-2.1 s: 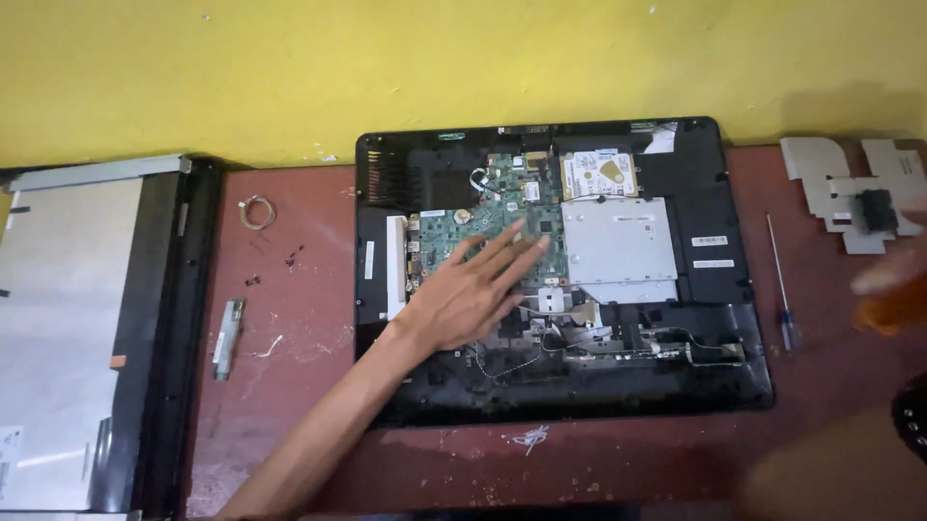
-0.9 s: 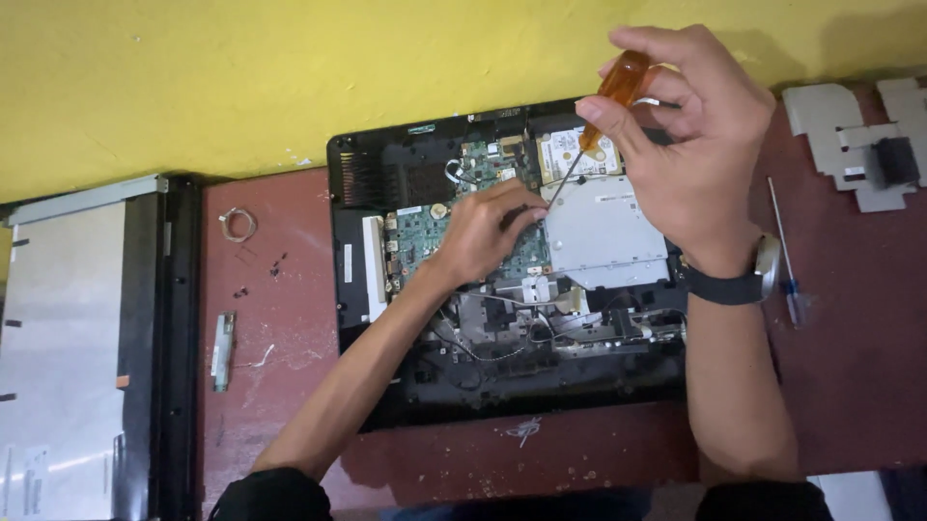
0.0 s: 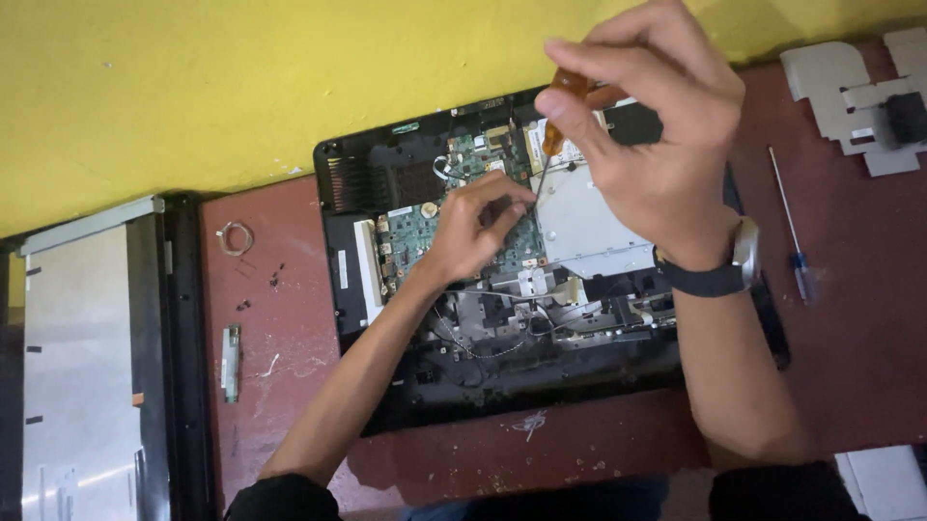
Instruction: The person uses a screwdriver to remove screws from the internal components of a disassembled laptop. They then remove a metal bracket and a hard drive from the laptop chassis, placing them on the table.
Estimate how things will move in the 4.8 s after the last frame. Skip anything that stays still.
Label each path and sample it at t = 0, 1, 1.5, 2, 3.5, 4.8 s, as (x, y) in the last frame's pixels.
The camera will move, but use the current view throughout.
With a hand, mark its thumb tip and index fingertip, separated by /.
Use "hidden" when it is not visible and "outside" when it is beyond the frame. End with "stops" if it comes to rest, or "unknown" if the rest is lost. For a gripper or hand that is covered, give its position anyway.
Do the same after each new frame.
orange-handled screwdriver: (555, 136) (534, 173) (555, 166) (553, 167) (524, 146) (546, 151)
left hand: (518, 208)/(535, 202) (520, 218)/(531, 215) (512, 218)/(531, 213) (506, 213)/(526, 196) (497, 212)/(505, 208) (496, 212)/(502, 209)
right hand: (541, 103)/(547, 55) (503, 135)/(516, 113) (548, 115)/(555, 101) (550, 113)/(557, 108) (522, 123)/(523, 85) (559, 112)/(569, 84)

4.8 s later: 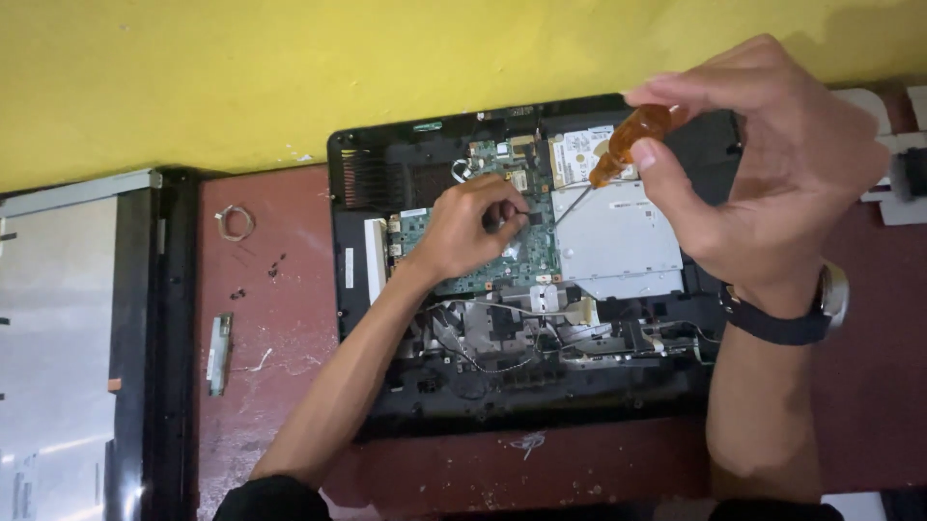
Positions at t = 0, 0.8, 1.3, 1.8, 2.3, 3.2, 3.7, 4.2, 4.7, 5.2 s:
orange-handled screwdriver: (610, 166) (613, 162) (615, 168) (620, 168) (626, 163) (633, 163) (629, 170) (623, 165) stops
right hand: (631, 127)/(647, 99) (627, 128)/(641, 114) (626, 122)/(649, 114) (626, 136)/(655, 128) (647, 122)/(655, 110) (636, 124)/(662, 132) (635, 141)/(651, 130) (643, 137)/(642, 120) (637, 130)/(654, 105) (622, 140)/(644, 116)

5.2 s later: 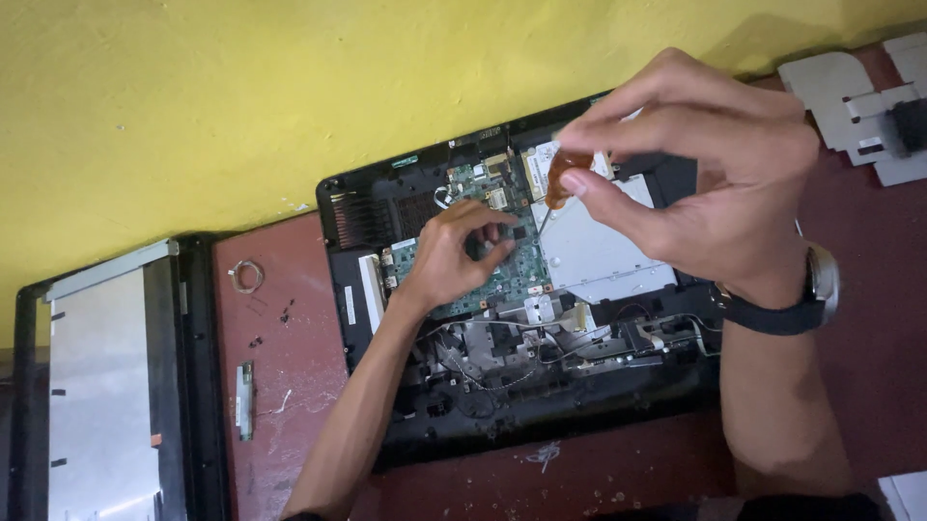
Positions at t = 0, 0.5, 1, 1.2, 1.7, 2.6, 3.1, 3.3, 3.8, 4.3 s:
left hand: (509, 244)/(516, 225) (510, 243)/(515, 224) (508, 244)/(513, 226) (507, 244)/(513, 228) (492, 253)/(517, 228) (493, 264)/(516, 227) (492, 229)/(494, 214) (489, 242)/(498, 215) (483, 260)/(504, 230) (501, 252)/(504, 228)
right hand: (554, 165)/(569, 140) (555, 164)/(563, 148) (556, 165)/(569, 148) (578, 164)/(577, 154) (566, 164)/(562, 152) (554, 174)/(571, 152) (566, 168)/(575, 151) (563, 168)/(572, 152) (568, 164)/(575, 153) (569, 165)/(585, 154)

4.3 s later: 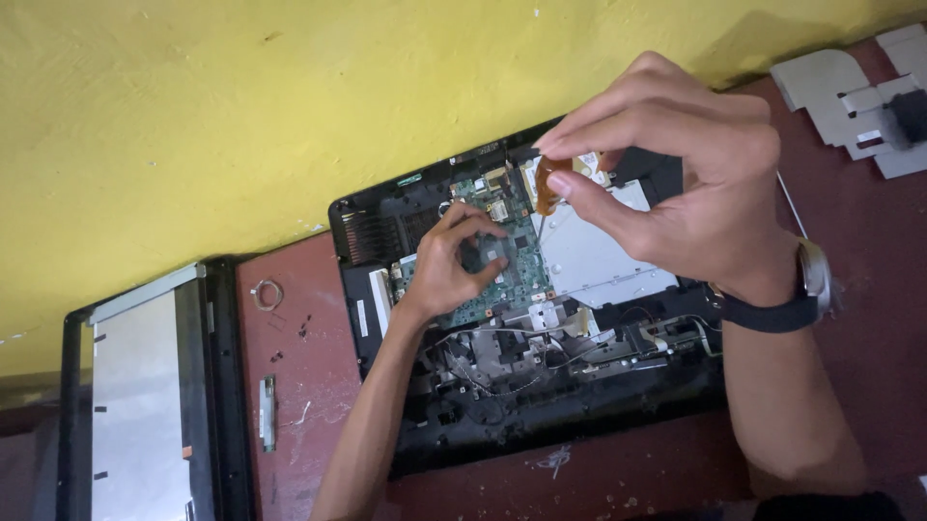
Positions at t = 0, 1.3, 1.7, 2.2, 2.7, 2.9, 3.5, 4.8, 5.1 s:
right hand: (540, 170)/(553, 160) (543, 167)/(549, 153) (554, 160)/(551, 146) (554, 166)/(547, 153) (548, 167)/(542, 155) (541, 167)/(544, 147) (546, 162)/(544, 144) (552, 172)/(545, 166) (559, 161)/(549, 151)

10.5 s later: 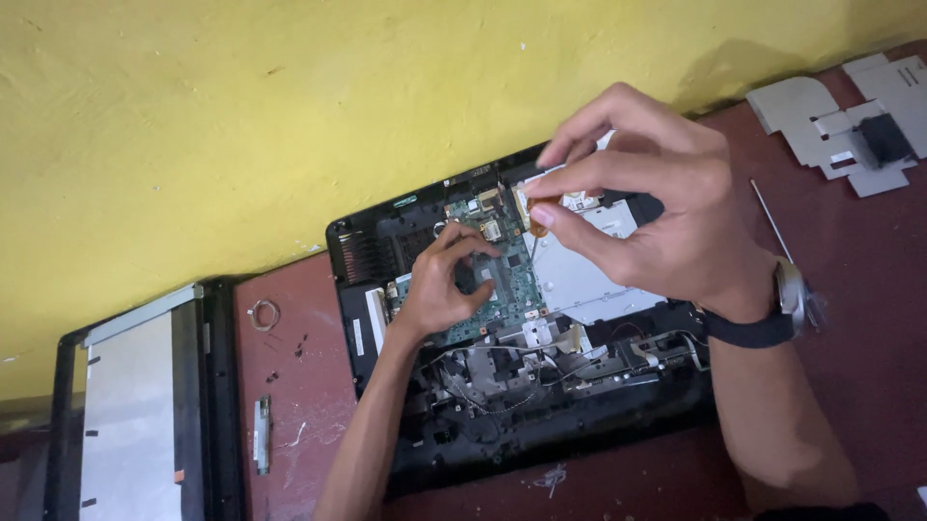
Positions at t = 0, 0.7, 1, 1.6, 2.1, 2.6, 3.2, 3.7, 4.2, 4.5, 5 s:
orange-handled screwdriver: (539, 226) (543, 221) (538, 227) (544, 214) (539, 214) (507, 223) (504, 217) (505, 216) (506, 221) (508, 216) (515, 214)
right hand: (535, 202)/(533, 196) (550, 194)/(537, 183) (531, 208)/(535, 201) (546, 194)/(540, 177) (539, 197)/(531, 179) (513, 213)/(508, 201) (511, 204)/(509, 189) (510, 198)/(509, 178) (514, 202)/(514, 182) (520, 190)/(514, 174) (530, 185)/(523, 170)

